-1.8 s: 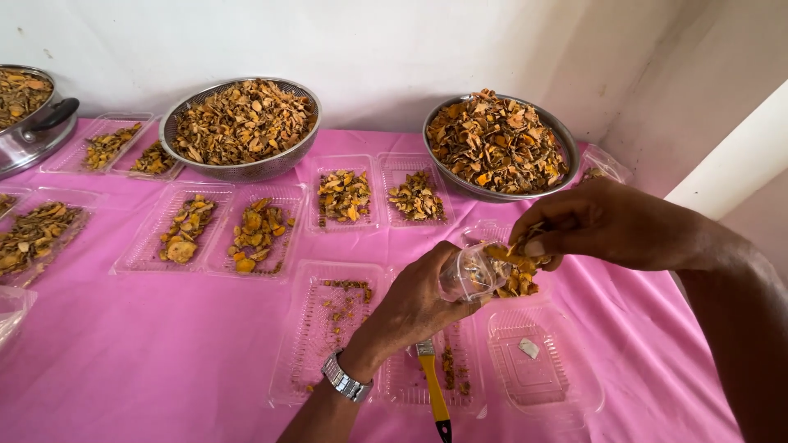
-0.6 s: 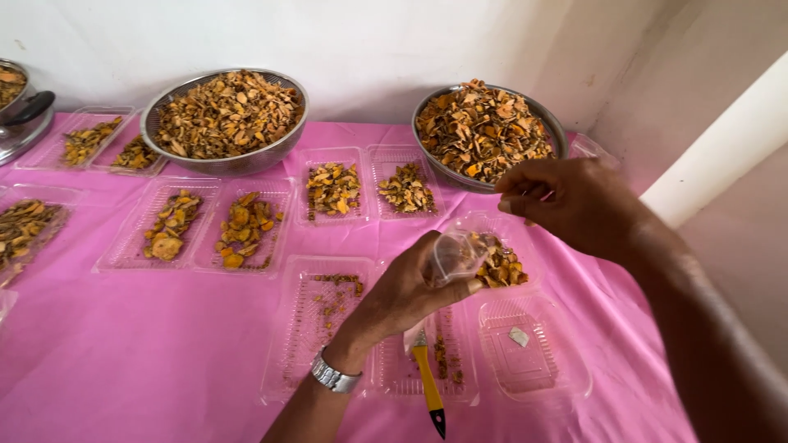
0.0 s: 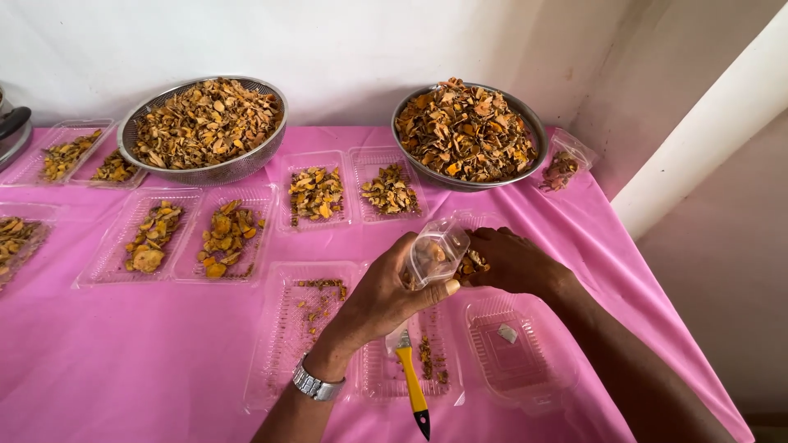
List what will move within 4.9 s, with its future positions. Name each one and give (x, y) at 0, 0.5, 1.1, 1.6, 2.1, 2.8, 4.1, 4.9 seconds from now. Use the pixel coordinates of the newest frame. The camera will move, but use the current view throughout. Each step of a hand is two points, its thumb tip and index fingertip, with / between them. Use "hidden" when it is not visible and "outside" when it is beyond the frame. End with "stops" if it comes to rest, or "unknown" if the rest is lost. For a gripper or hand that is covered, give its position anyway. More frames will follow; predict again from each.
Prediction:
small clear zip bag: (433, 258) (436, 258) (436, 258) (439, 262) (433, 264) (417, 257) (423, 257) (429, 259)
bunch of dried turmeric slices: (473, 263) (478, 267) (478, 272) (478, 272) (478, 272) (478, 272) (479, 264) (469, 199)
left hand: (462, 284)/(442, 255) (463, 282)/(444, 254) (461, 281)/(441, 255) (460, 283)/(441, 264) (460, 284)/(453, 241) (450, 274)/(437, 250) (452, 279)/(440, 250) (455, 283)/(437, 266)
right hand: (464, 283)/(458, 247) (480, 257)/(473, 243) (485, 242)/(476, 225) (463, 219)/(457, 223) (450, 247)/(434, 231) (482, 256)/(478, 225) (482, 251)/(471, 228) (480, 185)/(481, 156)

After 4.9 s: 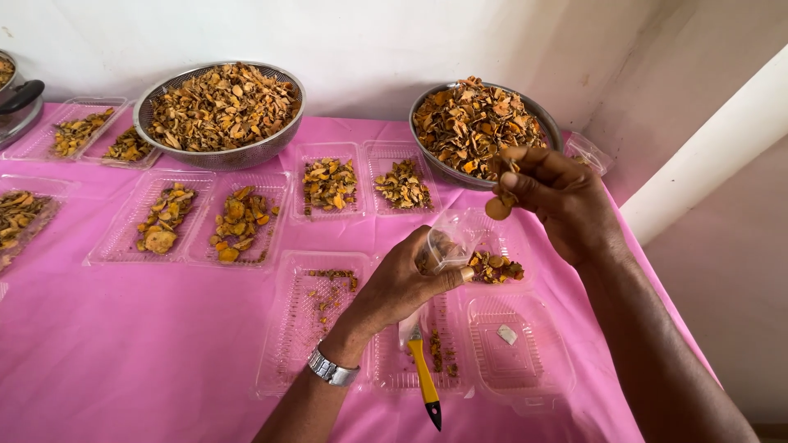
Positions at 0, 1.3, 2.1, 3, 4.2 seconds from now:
bunch of dried turmeric slices: (504, 191) (444, 255) (431, 246) (431, 249) (437, 252)
left hand: (470, 278)/(451, 261) (475, 270)/(456, 257) (476, 268)/(460, 246) (475, 273)/(457, 257) (476, 274)/(463, 258)
right hand: (499, 182)/(500, 155) (473, 236)/(459, 223) (484, 284)/(477, 252) (508, 239)/(501, 223) (460, 234)/(452, 217)

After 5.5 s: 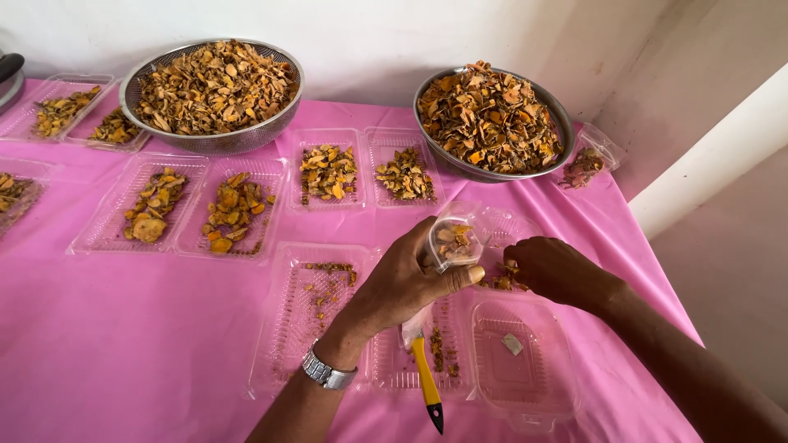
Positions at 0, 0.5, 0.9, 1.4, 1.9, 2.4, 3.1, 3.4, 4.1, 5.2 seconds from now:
left hand: (481, 272)/(471, 235) (485, 274)/(474, 246) (485, 276)/(472, 254) (484, 274)/(467, 247) (484, 270)/(467, 244) (479, 276)/(465, 252) (479, 278)/(471, 245) (486, 275)/(466, 221) (490, 269)/(466, 221) (481, 274)/(477, 243)
right hand: (519, 283)/(516, 269) (519, 226)/(517, 217) (485, 228)/(479, 219) (479, 284)/(484, 258) (474, 280)/(468, 269) (514, 206)/(509, 197) (499, 212)/(483, 190) (524, 276)/(514, 253) (529, 283)/(526, 274) (510, 228)/(500, 212)

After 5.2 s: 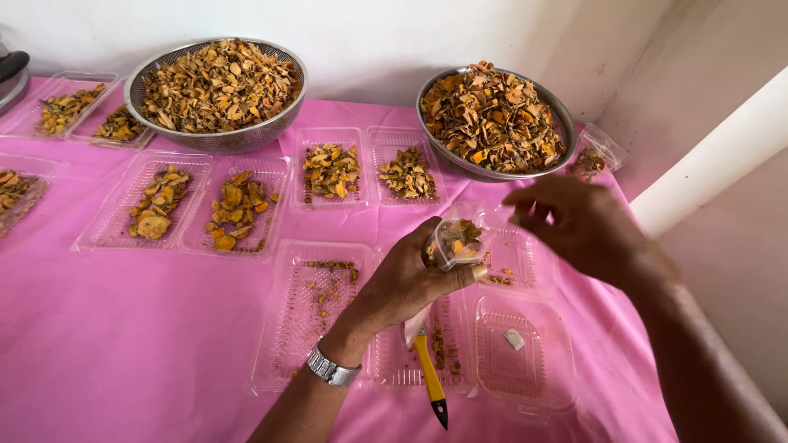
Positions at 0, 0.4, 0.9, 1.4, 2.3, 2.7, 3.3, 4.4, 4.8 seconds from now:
right hand: (512, 225)/(502, 210) (480, 281)/(484, 256) (478, 278)/(481, 273) (492, 256)/(493, 244) (518, 258)/(512, 243) (505, 276)/(504, 271) (484, 268)/(489, 265) (500, 244)/(497, 233) (495, 222)/(493, 217)

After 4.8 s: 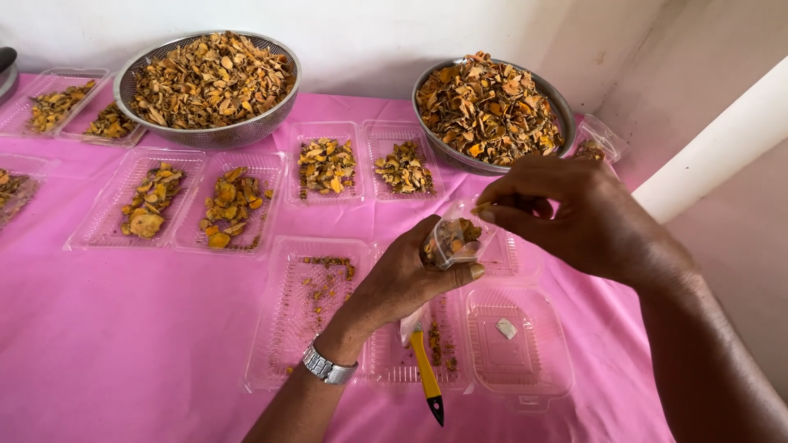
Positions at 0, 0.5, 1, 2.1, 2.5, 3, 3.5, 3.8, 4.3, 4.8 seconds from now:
small clear zip bag: (456, 242) (452, 241) (453, 241) (455, 244) (459, 249) (459, 273) (519, 180) (512, 196) (510, 219) (467, 268)
bunch of dried turmeric slices: (458, 237) (453, 238) (455, 237) (459, 239) (464, 241) (466, 259) (516, 187) (505, 203) (508, 224) (467, 268)
left hand: (482, 270)/(473, 227) (484, 268)/(469, 239) (483, 266)/(470, 237) (485, 271)/(478, 236) (491, 277)/(485, 256) (472, 295)/(507, 270) (434, 214)/(456, 224) (443, 225)/(456, 220) (457, 247)/(468, 230) (486, 294)/(498, 257)
right hand: (485, 214)/(484, 208) (489, 252)/(493, 240) (464, 272)/(470, 255) (520, 203)/(524, 195) (499, 221)/(482, 206) (509, 258)/(500, 247) (601, 140)/(608, 152) (586, 160)/(592, 176) (570, 187)/(575, 188) (517, 260)/(505, 247)

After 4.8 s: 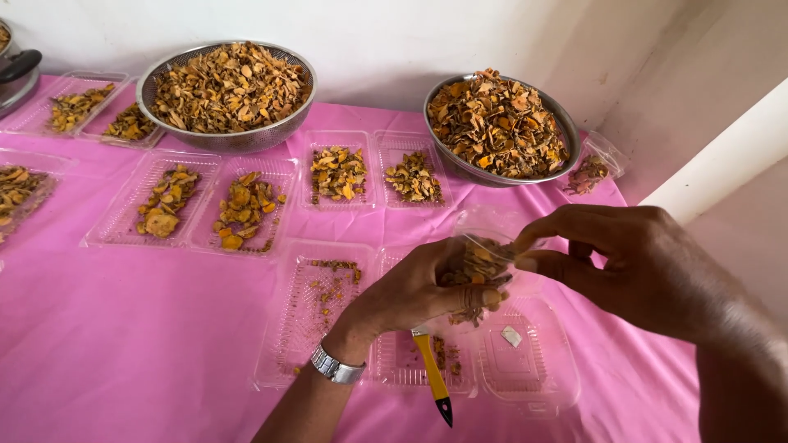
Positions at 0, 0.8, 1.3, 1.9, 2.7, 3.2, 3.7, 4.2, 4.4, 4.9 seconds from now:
small clear zip bag: (478, 273) (470, 273) (470, 267) (466, 270) (456, 271) (460, 275) (459, 280) (455, 260) (463, 272) (533, 195)
bunch of dried turmeric slices: (478, 273) (470, 275) (469, 268) (464, 280) (457, 284) (461, 286) (458, 285) (455, 271) (463, 281) (531, 205)
left hand: (497, 298)/(506, 264) (499, 296)/(498, 270) (498, 291)/(498, 265) (494, 267)/(496, 275) (471, 242)/(475, 240) (476, 246)/(478, 244) (451, 232)/(458, 241) (442, 210)/(457, 206) (452, 220)/(466, 205) (471, 234)/(480, 220)
right hand: (526, 267)/(514, 253) (495, 297)/(477, 287) (507, 277)/(480, 269) (509, 244)/(499, 221) (482, 250)/(483, 248) (482, 254)/(483, 249) (490, 238)/(492, 234) (479, 245)/(473, 243) (498, 235)/(490, 247) (576, 185)/(564, 205)

